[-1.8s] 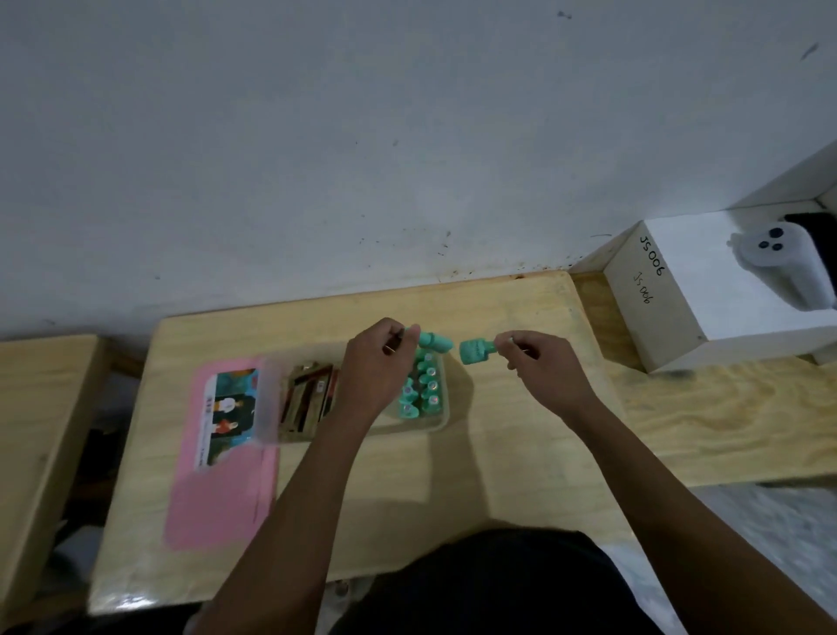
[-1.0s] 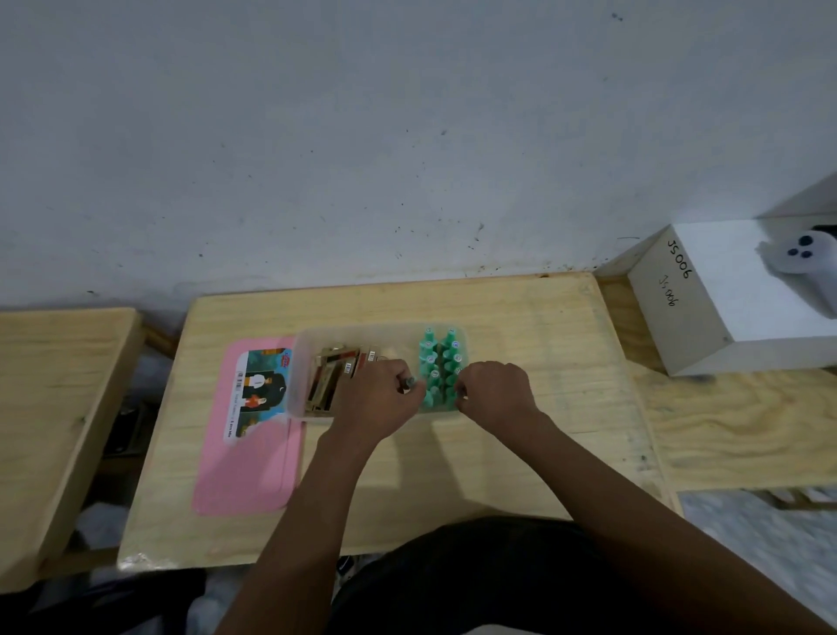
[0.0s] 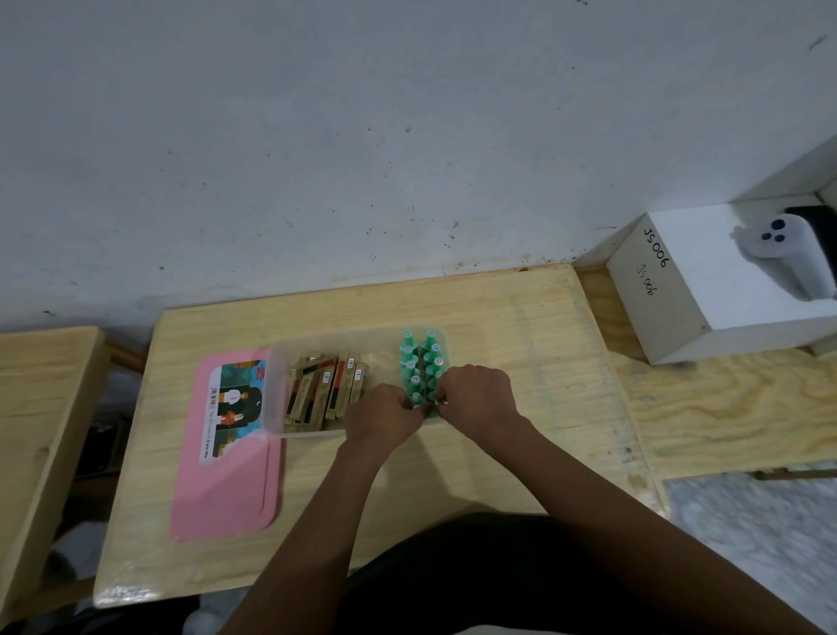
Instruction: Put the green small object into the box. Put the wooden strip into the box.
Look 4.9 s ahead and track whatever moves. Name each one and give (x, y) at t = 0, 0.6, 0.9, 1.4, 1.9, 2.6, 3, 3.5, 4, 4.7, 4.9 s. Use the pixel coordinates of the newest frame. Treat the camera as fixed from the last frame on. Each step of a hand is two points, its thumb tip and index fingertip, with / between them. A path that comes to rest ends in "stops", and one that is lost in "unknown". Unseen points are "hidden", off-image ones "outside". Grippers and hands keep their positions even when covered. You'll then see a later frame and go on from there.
left hand: (434, 401)/(412, 413) (425, 391)/(417, 389) (418, 375)/(406, 377) (400, 377)/(405, 370) (395, 376)/(402, 371) (271, 386)/(260, 387) (261, 386)/(271, 400) (266, 385)/(268, 382) stops
right hand: (444, 394)/(443, 391) (446, 393)/(445, 379) (445, 385)/(442, 376) (416, 375)/(417, 369) (414, 374)/(417, 372) (329, 379)/(327, 364) (310, 379)/(300, 359) (314, 374)/(318, 384) (286, 370)/(298, 391) (294, 390)/(293, 400) (292, 387)/(294, 403)

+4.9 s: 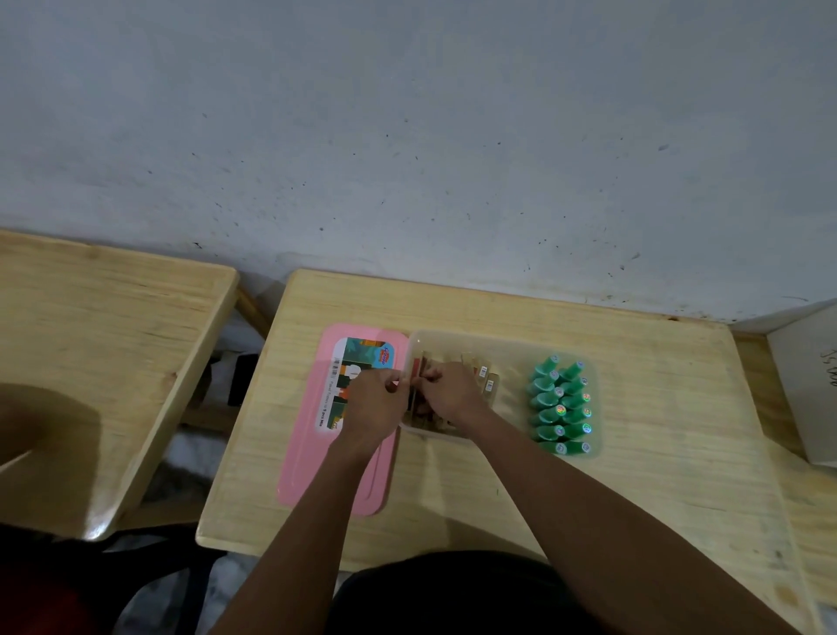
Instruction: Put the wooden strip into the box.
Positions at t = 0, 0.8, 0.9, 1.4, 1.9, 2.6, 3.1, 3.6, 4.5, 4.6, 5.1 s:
wooden strip with red and black face: hidden hidden hidden hidden hidden (487, 403) (497, 388) (487, 382) (446, 386) (440, 386) (428, 385)
right hand: (420, 380)/(420, 397) (433, 367)/(434, 355) (440, 371)/(445, 358) (439, 388)/(434, 386) (465, 388)/(466, 380) (478, 408)/(486, 404) (482, 390)/(486, 398) (465, 382)/(484, 379) (430, 389)/(436, 398) (427, 393)/(434, 402) (429, 394)/(428, 397)

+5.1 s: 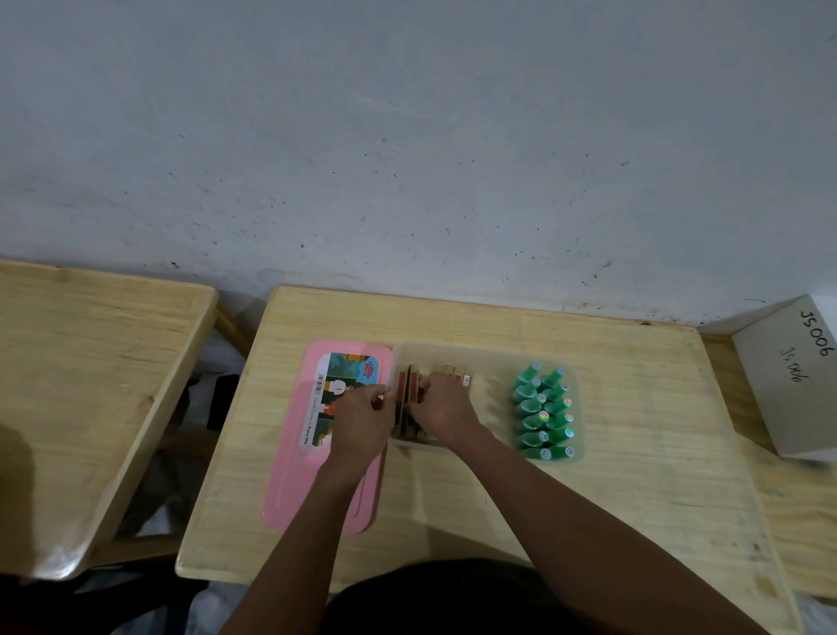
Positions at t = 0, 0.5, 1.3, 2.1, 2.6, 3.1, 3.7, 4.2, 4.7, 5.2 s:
wooden strip with red and black face: hidden (451, 400) (472, 392) (429, 399) (419, 404) stops
right hand: (414, 406)/(414, 409) (459, 384)/(451, 386) (475, 380)/(471, 415) (433, 411)/(431, 424) (427, 411)/(421, 428) (435, 411)/(444, 404) (433, 412)/(451, 409) (444, 410)/(463, 407) (437, 408)/(458, 412) (436, 422)/(453, 421)

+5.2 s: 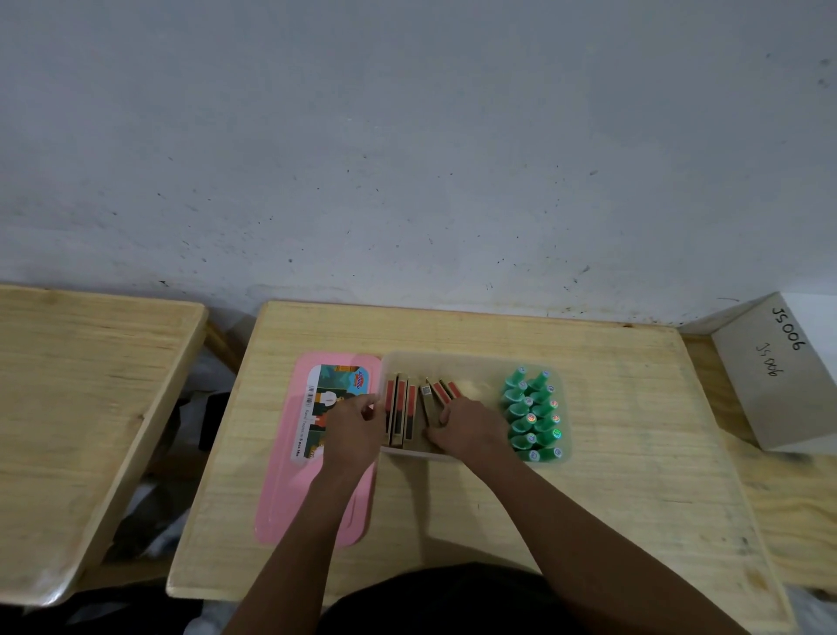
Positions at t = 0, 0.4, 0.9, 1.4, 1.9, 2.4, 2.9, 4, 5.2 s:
wooden strip with red and black face: (451, 390) (451, 390) (451, 390) (451, 390) (451, 390) (451, 390) (452, 395) (458, 389) (429, 410)
right hand: (427, 429)/(443, 428) (430, 421)/(449, 422) (429, 428)/(439, 411) (440, 396)/(439, 415) (431, 401)/(433, 422) (427, 413)/(425, 426) (452, 414)/(460, 406) (460, 400)/(464, 390) (438, 388)/(426, 366)

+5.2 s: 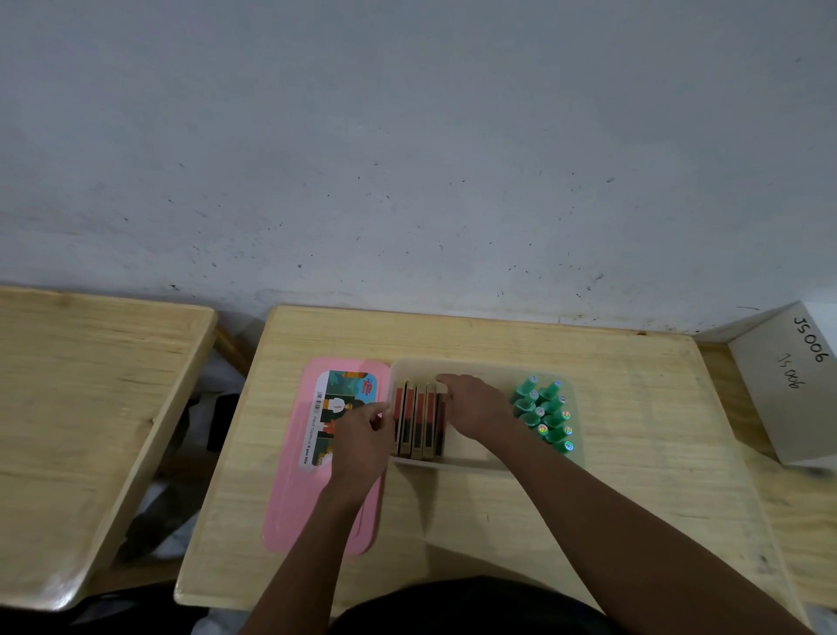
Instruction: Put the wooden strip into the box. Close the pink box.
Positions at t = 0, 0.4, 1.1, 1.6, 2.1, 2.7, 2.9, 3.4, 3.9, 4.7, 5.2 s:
wooden strip with red and black face: (439, 423) (438, 427) (443, 444) (443, 444) (443, 444) (443, 444) (443, 444) hidden hidden hidden hidden
pink lid with picture label: (328, 454) (328, 454) (328, 454) (328, 454) (328, 454) (334, 463) (326, 412) (454, 384) (499, 415) (483, 417) (481, 416)
left hand: (387, 409)/(384, 397) (387, 407)/(385, 399) (388, 409)/(387, 398) (387, 410)/(386, 400) (332, 441)/(285, 435) (296, 456)/(296, 465) (297, 396)/(292, 401) (397, 384)/(395, 373) (396, 413)/(387, 443) (388, 409)/(381, 425) (431, 406)/(411, 361)
right hand: (448, 396)/(435, 374) (441, 386)/(427, 373) (415, 392)/(404, 394) (419, 403)/(406, 389) (431, 474)/(427, 462) (437, 475)/(428, 461) (440, 442)/(432, 440) (520, 392)/(538, 383) (551, 370)/(567, 354) (545, 381)/(552, 363) (529, 393)/(538, 363)

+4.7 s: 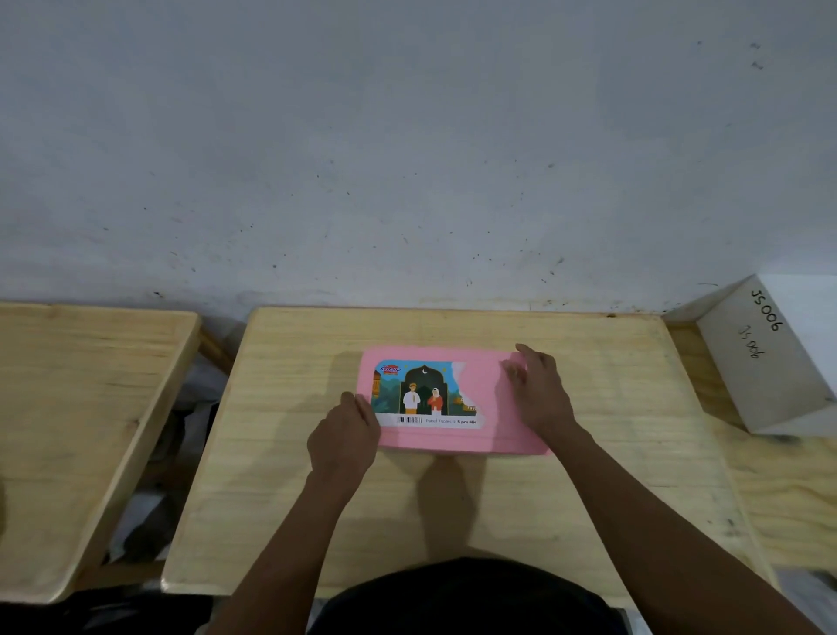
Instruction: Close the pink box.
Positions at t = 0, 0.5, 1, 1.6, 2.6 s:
pink lid with picture label: (452, 399) (450, 399) (448, 400) (454, 400) (470, 324)
clear plastic box: (452, 426) (452, 426) (452, 426) (454, 420) (471, 335)
left hand: (359, 396)/(356, 412) (400, 391)/(382, 350) (409, 389)/(386, 350) (372, 380)/(361, 378) (398, 307)/(398, 334)
right hand: (511, 363)/(520, 346) (494, 374)/(505, 347) (488, 379)/(504, 351) (534, 381)/(550, 364) (542, 318)/(538, 297)

